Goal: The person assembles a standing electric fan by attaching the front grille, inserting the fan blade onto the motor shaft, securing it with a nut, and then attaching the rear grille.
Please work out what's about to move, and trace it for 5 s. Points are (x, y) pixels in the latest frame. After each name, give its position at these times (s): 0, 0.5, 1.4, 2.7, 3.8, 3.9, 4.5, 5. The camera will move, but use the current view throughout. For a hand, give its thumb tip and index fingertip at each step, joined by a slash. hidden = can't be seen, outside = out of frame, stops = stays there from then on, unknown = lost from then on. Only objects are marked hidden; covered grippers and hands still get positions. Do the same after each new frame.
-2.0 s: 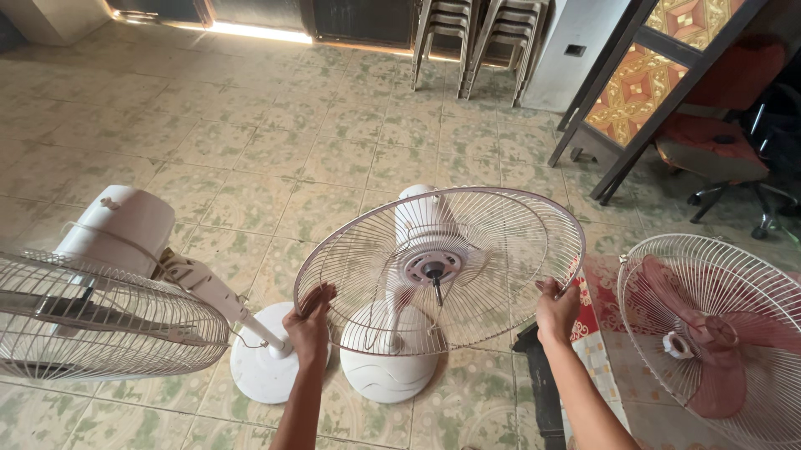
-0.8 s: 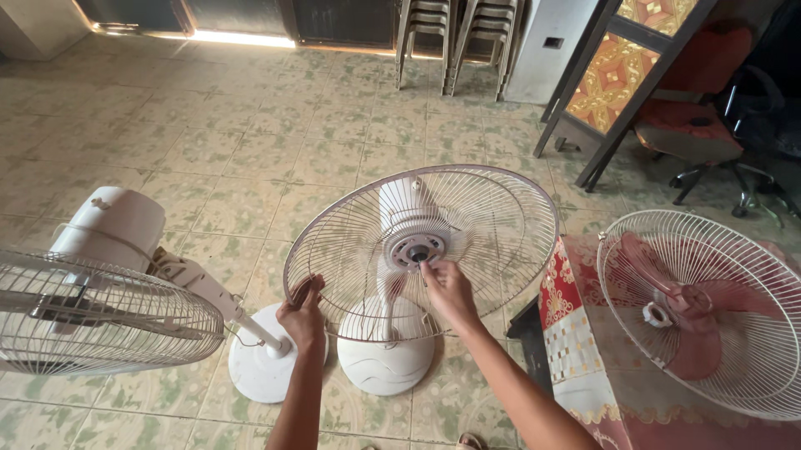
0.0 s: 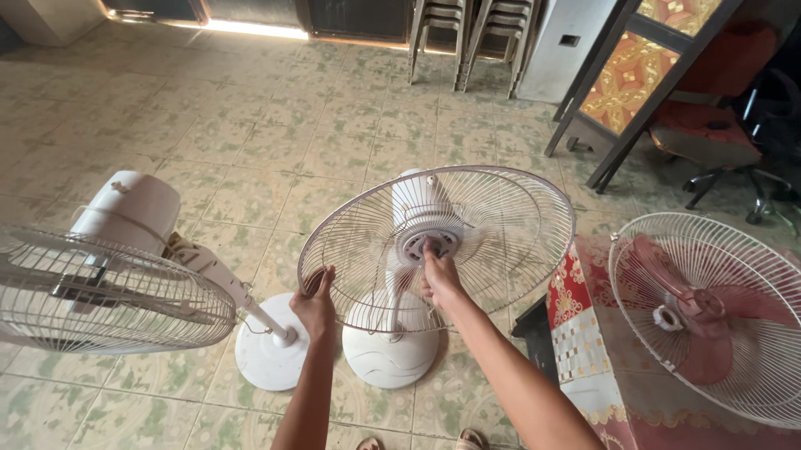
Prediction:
white wire rear fan grille: (434, 247) (433, 248) (431, 250) (424, 250) (389, 257) (393, 257) (396, 253) (399, 250)
white plastic lock nut: (667, 318) (667, 318) (667, 318) (667, 318) (674, 318) (676, 318) (650, 285) (580, 254)
left hand: (331, 271)/(325, 269) (337, 285)/(285, 315) (421, 239)/(431, 258) (420, 243)/(436, 259) (394, 248)/(412, 250) (395, 250)/(413, 250) (408, 245)/(426, 247) (408, 247)/(424, 258)
right hand: (430, 239)/(426, 266) (428, 239)/(428, 268) (430, 244)/(419, 275) (453, 263)/(458, 251) (673, 332)/(669, 310) (679, 333)/(670, 311) (639, 292)/(657, 275) (560, 262)/(582, 238)

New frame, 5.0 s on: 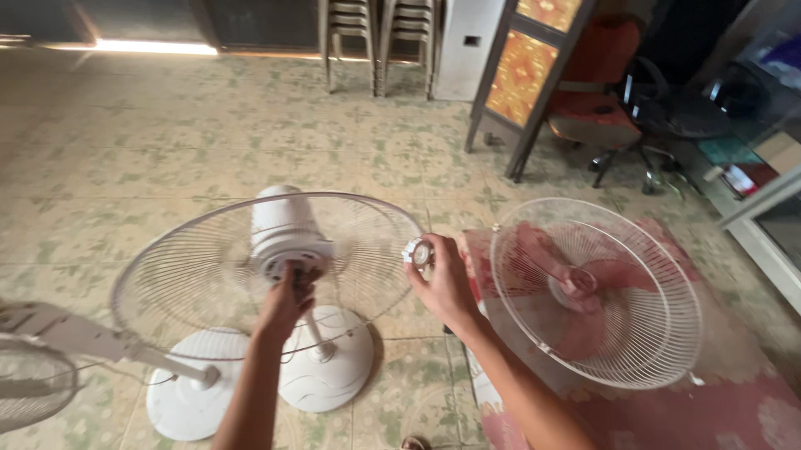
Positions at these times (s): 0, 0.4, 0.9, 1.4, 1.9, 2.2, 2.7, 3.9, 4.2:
white wire rear fan grille: (278, 270) (299, 264) (308, 264) (317, 266) (320, 263) (318, 262) (309, 262) stops
white plastic lock nut: (418, 254) (319, 308) (277, 295) (270, 279) (279, 275) (291, 273) stops
left hand: (286, 265)/(307, 274) (299, 262)/(312, 273) (299, 260)/(315, 269) (305, 262)/(315, 268) (308, 261)/(318, 270) (292, 261)/(320, 269) (288, 258)/(311, 271) (285, 254)/(288, 282) (289, 254)/(301, 276)
right hand: (409, 263)/(425, 237) (316, 316)/(336, 289) (283, 306)/(303, 285) (285, 290)/(299, 268) (291, 279)/(312, 264) (287, 279)/(309, 261) (282, 280)/(303, 259) (279, 273)/(313, 265) (284, 275)/(311, 261)

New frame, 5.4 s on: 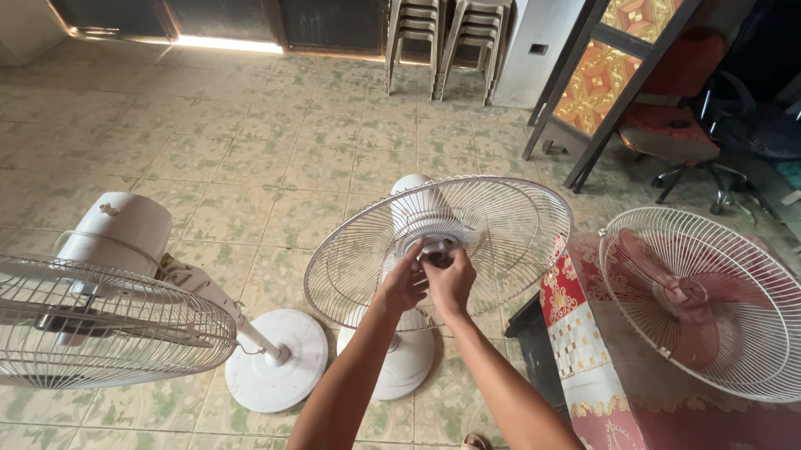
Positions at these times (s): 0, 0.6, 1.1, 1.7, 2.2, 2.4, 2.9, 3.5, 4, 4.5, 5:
left hand: (417, 242)/(434, 264) (420, 242)/(435, 266) (424, 250)/(431, 269) (416, 253)/(434, 267) (417, 257)/(431, 269) (416, 254)/(427, 270) (416, 255)/(433, 274) (413, 260)/(425, 268) (421, 254)/(439, 273) (416, 255)/(432, 270) (408, 263)/(421, 274)
right hand: (424, 256)/(441, 253) (439, 251)/(439, 263) (432, 254)/(435, 256) (450, 255)/(444, 265) (449, 252)/(441, 264) (449, 253)/(439, 268) (446, 250)/(438, 276) (456, 251)/(421, 270) (433, 251)/(451, 282) (450, 249)/(429, 271) (432, 265)/(413, 265)

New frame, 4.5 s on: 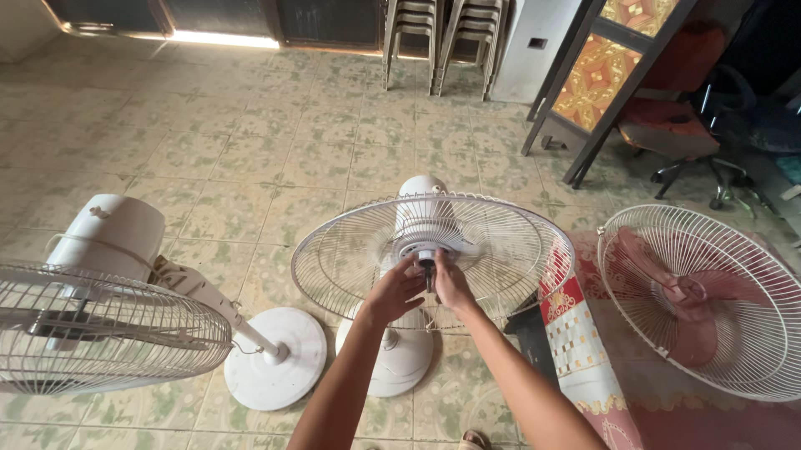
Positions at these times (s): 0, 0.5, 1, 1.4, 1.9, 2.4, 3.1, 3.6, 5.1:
left hand: (408, 256)/(426, 271) (401, 264)/(414, 275) (404, 263)/(420, 271) (413, 266)/(416, 268) (427, 289)/(419, 280) (401, 210)/(397, 206) (380, 197)/(373, 202) (394, 187)/(378, 186) (393, 185)/(382, 185)
right hand: (443, 251)/(422, 273) (425, 267)/(405, 267) (430, 253)/(434, 284) (447, 253)/(421, 273) (440, 252)/(419, 270) (441, 255)/(412, 271) (437, 254)/(412, 271) (437, 254)/(412, 271) (414, 259)/(441, 262)

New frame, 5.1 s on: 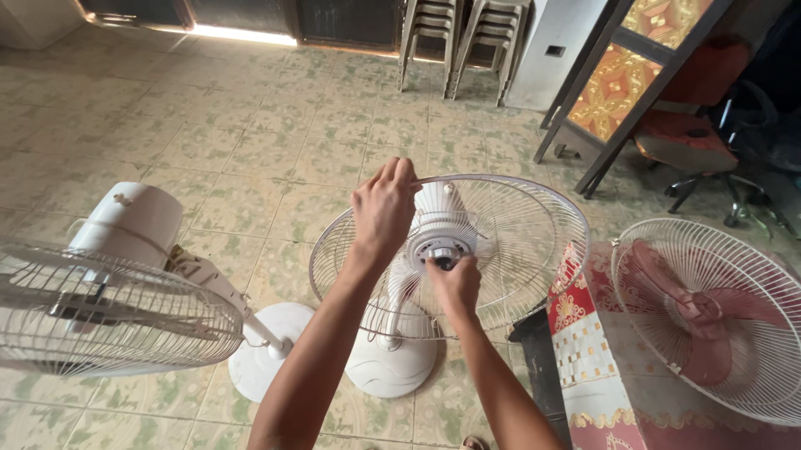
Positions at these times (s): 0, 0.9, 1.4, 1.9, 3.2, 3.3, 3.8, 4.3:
right hand: (430, 256)/(456, 260) (451, 251)/(430, 255) (427, 257)/(470, 257) (458, 244)/(438, 266) (458, 252)/(440, 273) (442, 252)/(451, 271) (437, 248)/(462, 252) (459, 247)/(444, 273)

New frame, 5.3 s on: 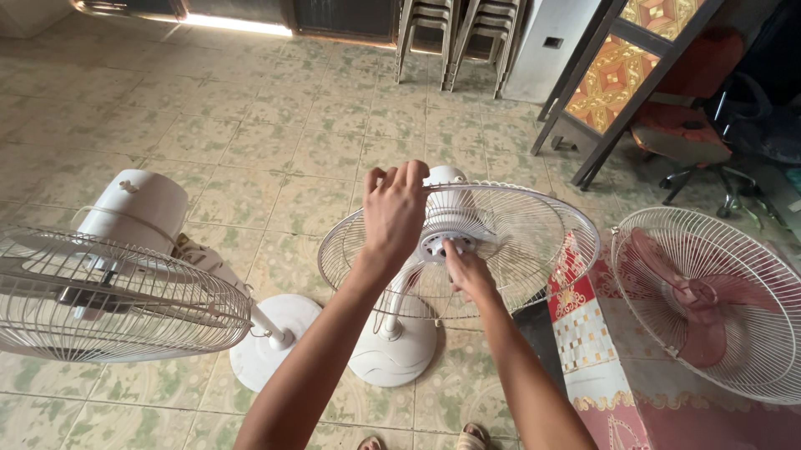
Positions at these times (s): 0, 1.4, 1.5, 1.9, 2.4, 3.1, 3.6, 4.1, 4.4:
white plastic lock nut: (451, 247) (448, 251) (450, 248) (448, 242) (449, 245) (449, 248) (441, 251) (432, 254) (432, 254)
left hand: (428, 187)/(423, 176) (419, 199)/(429, 196) (418, 198)/(426, 196) (413, 198)/(422, 199) (419, 198)/(425, 201) (421, 212)/(426, 212) (495, 221)/(491, 181) (635, 279)/(640, 255) (674, 307)/(675, 287)
right hand: (445, 240)/(450, 260) (462, 246)/(439, 265) (464, 243)/(437, 261) (429, 248)/(450, 253) (430, 249)/(456, 248) (430, 254)/(461, 257) (478, 254)/(485, 267) (636, 278)/(627, 274) (701, 303)/(700, 296)

